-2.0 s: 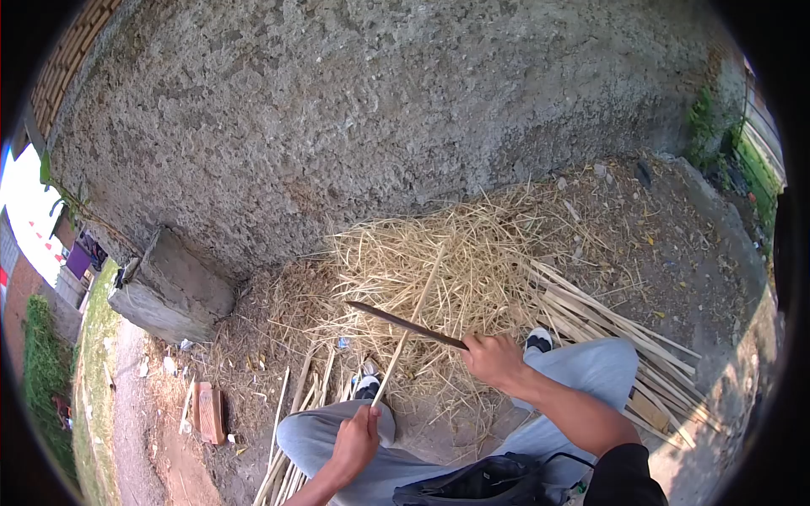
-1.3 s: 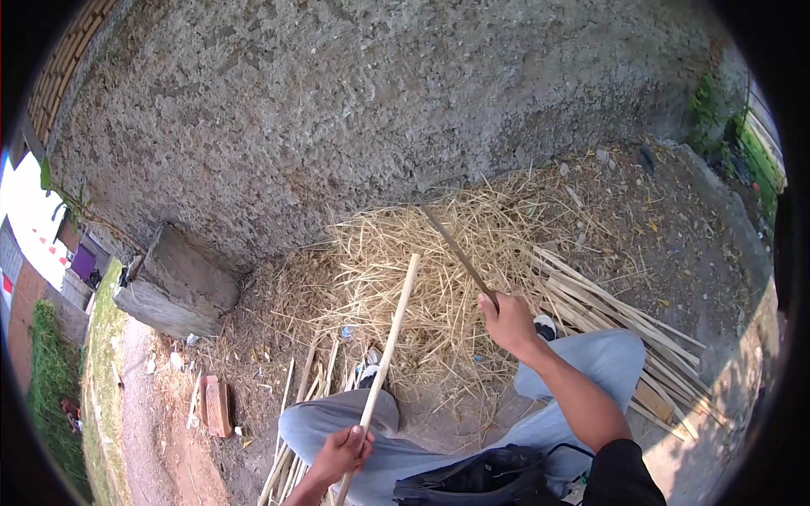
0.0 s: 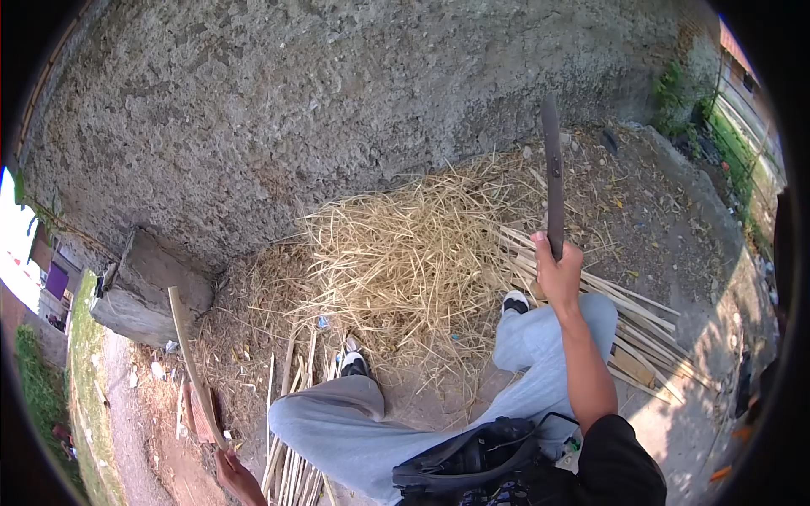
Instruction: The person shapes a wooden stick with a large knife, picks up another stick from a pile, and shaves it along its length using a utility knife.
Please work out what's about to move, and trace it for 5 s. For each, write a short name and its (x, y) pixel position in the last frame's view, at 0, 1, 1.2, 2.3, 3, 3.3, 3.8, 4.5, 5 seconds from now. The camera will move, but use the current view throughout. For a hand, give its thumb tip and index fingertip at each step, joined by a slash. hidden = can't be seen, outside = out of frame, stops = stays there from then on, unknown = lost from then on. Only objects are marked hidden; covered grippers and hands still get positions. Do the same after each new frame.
large dark-bladed knife: (554, 190) (591, 399) (586, 408) (584, 395) stops
narrow pale wooden stick: (194, 377) hidden hidden hidden hidden hidden hidden (265, 429) (265, 429)
wide flat bamboo stick: hidden hidden hidden (589, 303) (594, 291) (611, 277) (694, 235) (405, 215) (383, 230)
left hand: (227, 451)/(221, 446) (349, 459)/(332, 452) (350, 452)/(334, 446) (372, 424)/(359, 425) (364, 426)/(353, 430) (359, 429)/(349, 432) (271, 428)/(259, 428) (256, 257)/(259, 258) (236, 278)/(248, 273)
right hand: (536, 238)/(531, 248) (595, 417)/(597, 418) (592, 426)/(599, 420) (570, 324)/(576, 316) (603, 296)/(599, 290) (624, 275)/(641, 278) (755, 275)/(764, 301) (500, 204)/(533, 196) (490, 216)/(517, 205)

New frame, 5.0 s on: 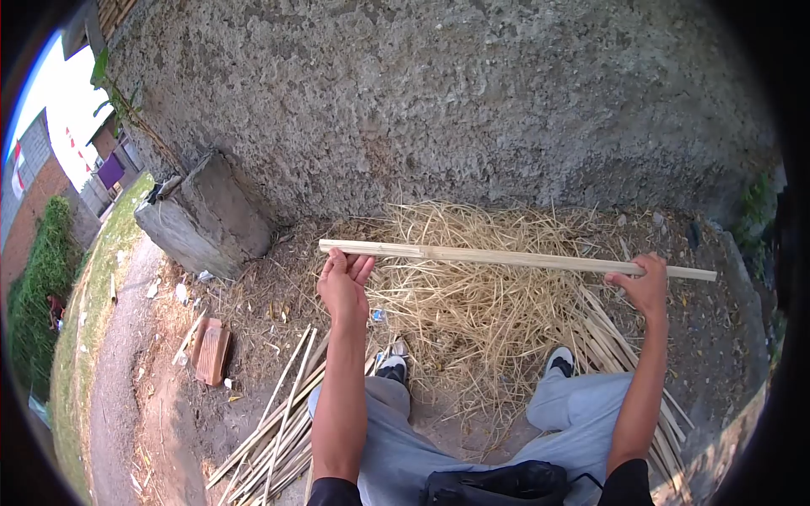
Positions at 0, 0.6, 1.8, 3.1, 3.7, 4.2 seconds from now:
narrow pale wooden stick: (283, 415) (283, 415) (283, 415) (295, 407) (298, 416) (300, 424)
wide flat bamboo stick: (516, 258) (543, 262) (578, 301) (545, 314) (537, 361) (477, 385)
left hand: (332, 248)/(348, 247) (360, 260)/(334, 238) (418, 309)/(419, 302) (296, 421)/(274, 414) (428, 395)/(424, 357) (405, 418)/(401, 402)
right hand: (610, 281)/(635, 279) (634, 290)/(654, 287) (636, 307)/(657, 298) (635, 323)/(651, 306) (553, 378)/(580, 351) (614, 366)/(632, 302)

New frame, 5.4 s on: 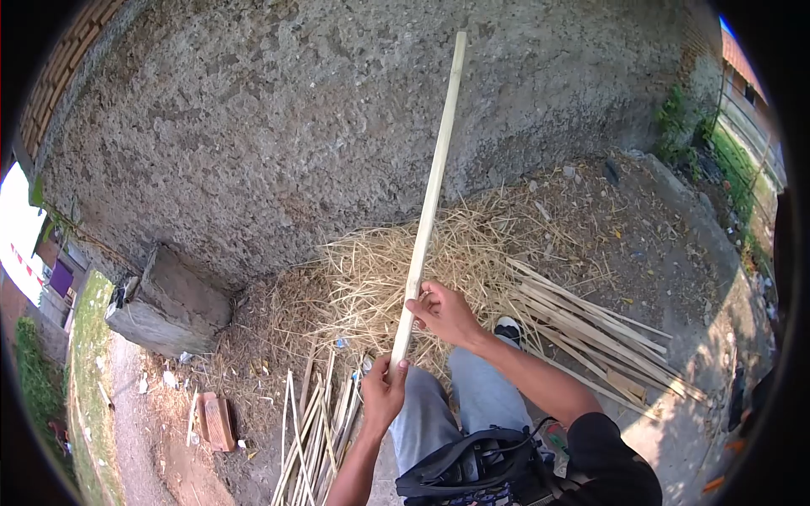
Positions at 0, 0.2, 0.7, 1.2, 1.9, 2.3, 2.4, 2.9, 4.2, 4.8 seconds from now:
large dark-bladed knife: (575, 406) (575, 406) (575, 406) (575, 406) (575, 406) (565, 411) (573, 412) (537, 370) (426, 261) (390, 320)
wide flat bamboo stick: (428, 215) (394, 250) (381, 268) (355, 254) (361, 275) (357, 268) (357, 264) (398, 257) (419, 287) (396, 284)
left hand: (405, 362)/(401, 362) (398, 387)/(391, 387) (406, 394)/(394, 392) (409, 401)/(397, 402) (401, 398)/(392, 398) (397, 398)/(390, 399) (393, 396)/(391, 399) (401, 413)/(390, 412) (394, 440)/(382, 433) (396, 429)/(385, 426)
right hand: (415, 305)/(423, 300) (490, 324)/(495, 323) (551, 450)/(565, 434) (546, 453)/(561, 440) (570, 426)/(584, 416) (576, 443)/(583, 435) (574, 441)/(579, 436) (588, 367)/(590, 368) (476, 295)/(477, 294) (447, 315)/(448, 314)

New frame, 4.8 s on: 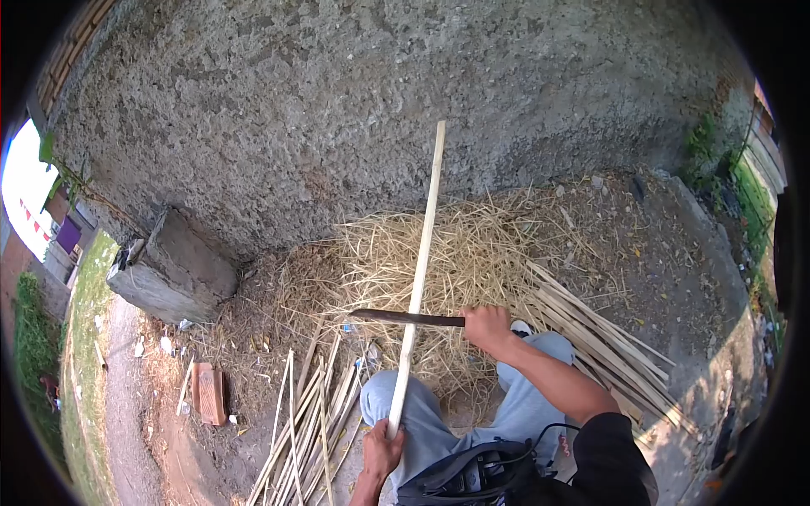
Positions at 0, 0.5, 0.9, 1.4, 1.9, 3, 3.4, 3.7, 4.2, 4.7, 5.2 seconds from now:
large dark-bladed knife: (420, 319) (454, 267) (560, 232) (551, 282) (472, 253) (486, 286) (579, 339) (556, 423) (544, 424) stops
wide flat bamboo stick: (420, 276) (445, 288) (425, 296) (426, 291) (458, 290) (406, 285) (414, 269) (410, 271) (425, 278) stops
left hand: (402, 430)/(391, 425) (424, 437)/(415, 440) (399, 453)/(393, 454) (411, 434)/(407, 435) (398, 459)/(412, 454) (391, 442)/(387, 431) (408, 424)/(406, 418) (413, 421)/(411, 418) (416, 426)/(413, 420) stops
right hand: (471, 315)/(471, 314) (488, 310)/(486, 303) (557, 265)/(562, 279) (564, 317)/(568, 318) (496, 298)/(501, 287) (527, 311)/(538, 289) (578, 366)/(583, 367) (561, 445)/(567, 445) (553, 454)/(560, 448) (554, 444)/(559, 440) (553, 437)/(556, 437)

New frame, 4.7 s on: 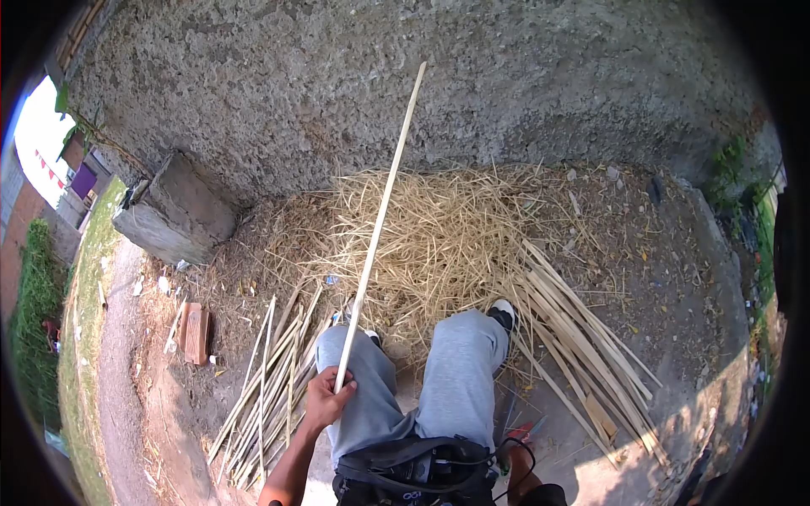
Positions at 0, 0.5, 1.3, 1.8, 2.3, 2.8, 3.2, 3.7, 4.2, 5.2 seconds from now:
large dark-bladed knife: (510, 416) (510, 416) (507, 420) (532, 414) (532, 414) (532, 414) hidden hidden hidden hidden
wide flat bamboo stick: (378, 225) (383, 228) (365, 233) (368, 237) (368, 229) (391, 226) (421, 254) (443, 235) (429, 253) (407, 292)
green utility knife: hidden hidden hidden hidden hidden (549, 327) (461, 226) (450, 259) (436, 288) (444, 271)
left hand: (355, 385)/(351, 379) (358, 384)/(353, 378) (349, 385)/(346, 380) (351, 384)/(347, 379) (352, 384)/(348, 379) (350, 388)/(351, 379) (319, 406)/(338, 400) (338, 357)/(309, 319) (330, 359)/(330, 347) (372, 344)/(368, 342)
right hand: (516, 440)/(522, 436) (518, 432)/(521, 432) (504, 440)/(511, 437) (495, 453)/(498, 445) (508, 440)/(511, 438) (537, 314)/(533, 320) (432, 207)/(425, 218) (420, 241)/(414, 244) (406, 276)/(402, 269) (427, 273)/(430, 284)

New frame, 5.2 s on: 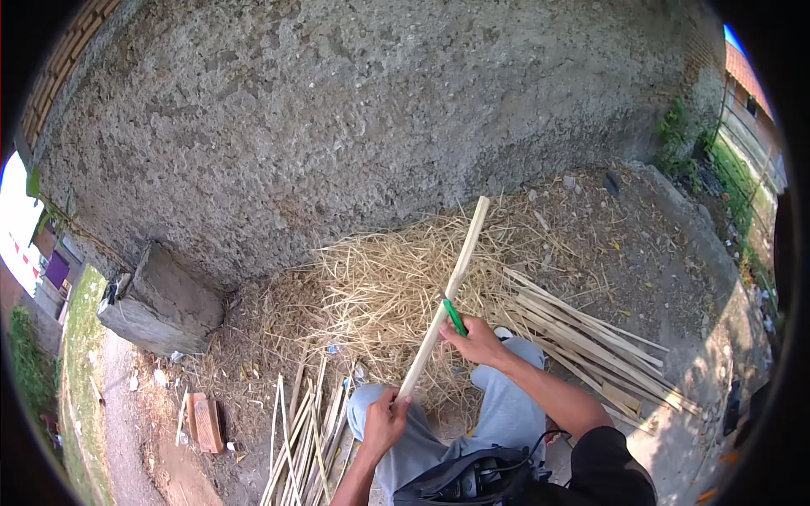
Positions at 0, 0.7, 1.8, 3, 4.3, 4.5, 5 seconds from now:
wide flat bamboo stick: (428, 345) (412, 355) (431, 372) (428, 336) (418, 360) (415, 351) (404, 356)
green utility knife: (456, 319) (453, 305) (493, 295) (448, 336) (445, 291) (440, 295) (429, 310)
left hand: (408, 398)/(402, 397) (398, 431)/(396, 422) (401, 424)/(395, 427) (416, 392)/(403, 367) (428, 350)/(425, 343) (417, 327)/(432, 337) (405, 326)/(414, 335)
right hand: (443, 325)/(445, 334) (456, 307)/(462, 304) (471, 300)/(461, 296) (420, 349)/(426, 356) (426, 302)/(432, 311) (437, 302)/(440, 305) (435, 311)/(436, 309)

